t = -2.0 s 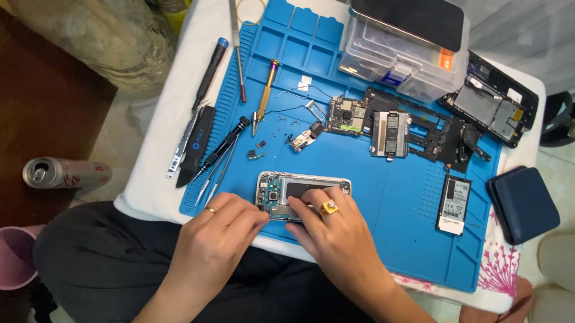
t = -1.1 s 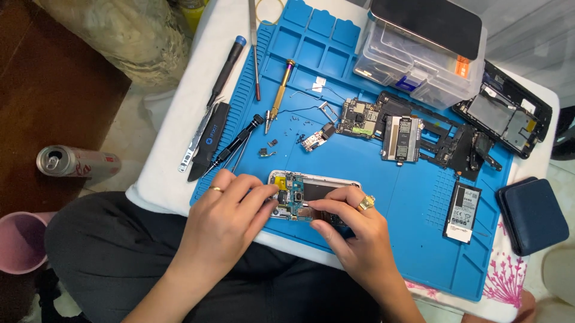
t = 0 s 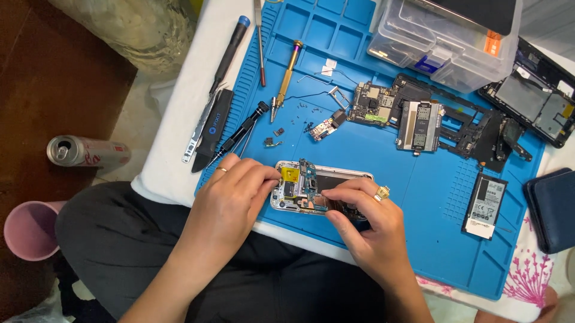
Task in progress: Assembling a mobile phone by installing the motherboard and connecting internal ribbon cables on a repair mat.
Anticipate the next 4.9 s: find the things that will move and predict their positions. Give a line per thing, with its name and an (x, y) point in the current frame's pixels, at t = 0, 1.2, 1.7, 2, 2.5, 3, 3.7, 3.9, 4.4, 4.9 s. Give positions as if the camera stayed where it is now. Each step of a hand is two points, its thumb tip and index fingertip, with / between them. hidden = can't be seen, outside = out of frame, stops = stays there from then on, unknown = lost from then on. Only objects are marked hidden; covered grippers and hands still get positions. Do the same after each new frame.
blue phone motherboard: (308, 183) (308, 183) (307, 183) (307, 182) (304, 181) (290, 186) (296, 180) (302, 177) (312, 169) (314, 174)
curved metal tweezers: (199, 127) (217, 154) (252, 197) (256, 197) (258, 198) (218, 207) (216, 174) (219, 64) (179, 95) (198, 125)
left hand: (275, 183)/(275, 180) (209, 165)/(220, 145) (238, 209)/(252, 191) (238, 211)/(252, 192) (241, 213)/(255, 197) (217, 222)/(215, 194) (203, 184)/(206, 186) (191, 73)/(220, 82) (193, 78)/(179, 94) (226, 130)/(198, 124)
right hand: (327, 209)/(325, 195) (327, 210)/(326, 194) (326, 210)/(324, 195) (325, 210)/(324, 194) (323, 208)/(323, 196) (313, 211)/(318, 198) (312, 208)/(295, 149) (307, 213)/(297, 145) (309, 209)/(310, 147) (307, 213)/(315, 151)

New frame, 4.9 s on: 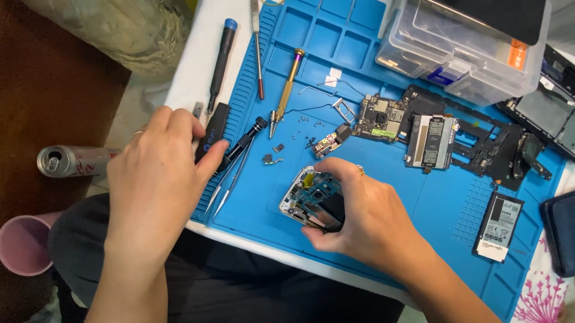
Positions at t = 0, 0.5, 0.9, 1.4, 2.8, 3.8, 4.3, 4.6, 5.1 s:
blue phone motherboard: (317, 191) (321, 189) (328, 184) (331, 184) (334, 180) stops
black iFixit pry tool: (211, 137) (200, 115) (256, 155) (260, 215) (264, 195) (292, 229) (265, 193) (257, 187) (295, 227)
left hand: (223, 146)/(193, 141) (190, 118)/(181, 118) (269, 179)/(242, 104) (284, 209)/(268, 194) (286, 193)/(275, 173) (301, 211)/(295, 199) (285, 191)/(276, 175) (281, 187)/(272, 171) (298, 203)/(296, 195)
right hand: (310, 232)/(319, 168) (308, 229)/(326, 166) (306, 226)/(334, 163) (302, 213)/(336, 165) (308, 201)/(344, 162) stops

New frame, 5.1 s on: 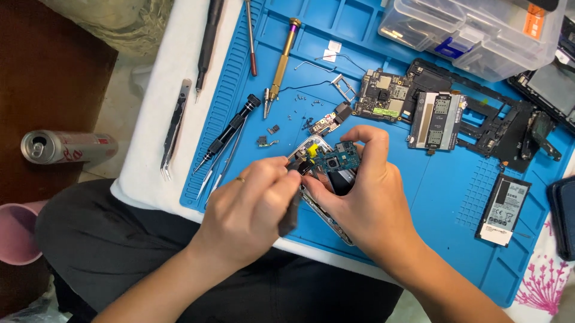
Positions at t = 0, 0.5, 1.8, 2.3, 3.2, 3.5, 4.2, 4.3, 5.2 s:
black iFixit pry tool: (291, 208) (254, 165) (245, 153) (245, 156) (250, 159) (249, 167) (272, 196) (267, 184) (303, 219)
left hand: (294, 184)/(292, 175) (278, 171)/(267, 150) (271, 165)/(262, 142) (269, 167)/(262, 142) (275, 167)/(264, 145) (275, 171)/(265, 150) (296, 188)/(285, 169) (292, 183)/(281, 162) (310, 192)/(306, 196)

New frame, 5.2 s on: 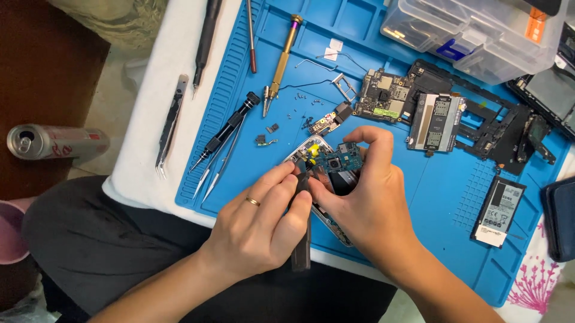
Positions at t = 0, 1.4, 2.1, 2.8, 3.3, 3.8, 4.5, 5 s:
black iFixit pry tool: (302, 220) (287, 210) (253, 169) (244, 153) (241, 150) (240, 147) (238, 144) (237, 143)
left hand: (309, 192)/(306, 196) (293, 187)/(291, 181) (278, 170)/(274, 153) (272, 164)/(269, 145) (268, 161)/(266, 145) (267, 161)/(265, 142) stops

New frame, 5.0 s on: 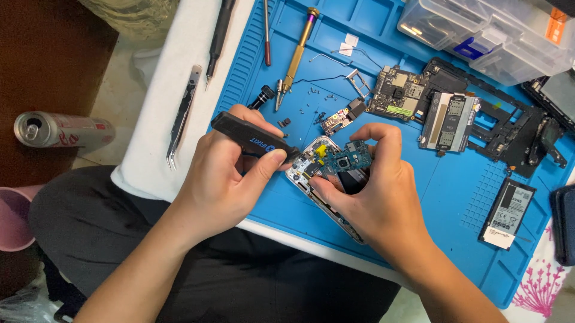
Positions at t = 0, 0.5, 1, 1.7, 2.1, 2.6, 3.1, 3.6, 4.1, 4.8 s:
black iFixit pry tool: (252, 137) (251, 137) (249, 138) (247, 136) (279, 191) (305, 215) (300, 204) (260, 184) (274, 189) (269, 166)
left hand: (280, 153)/(278, 138) (279, 153)/(276, 139) (279, 153)/(276, 139) (277, 154)/(277, 140) (300, 185)/(296, 168) (306, 184)/(305, 177) (309, 182)/(301, 177) (288, 180)/(278, 160) (298, 182)/(287, 164) (293, 170)/(287, 156)

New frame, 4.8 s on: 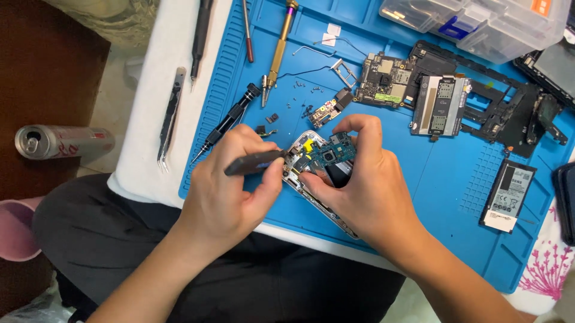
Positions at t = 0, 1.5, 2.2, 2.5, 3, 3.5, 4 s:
black iFixit pry tool: (253, 162) (247, 154) (238, 139) (236, 136) stops
left hand: (278, 165)/(270, 151) (274, 161)/(266, 143) (264, 153)/(256, 133) (263, 151)/(258, 134) stops

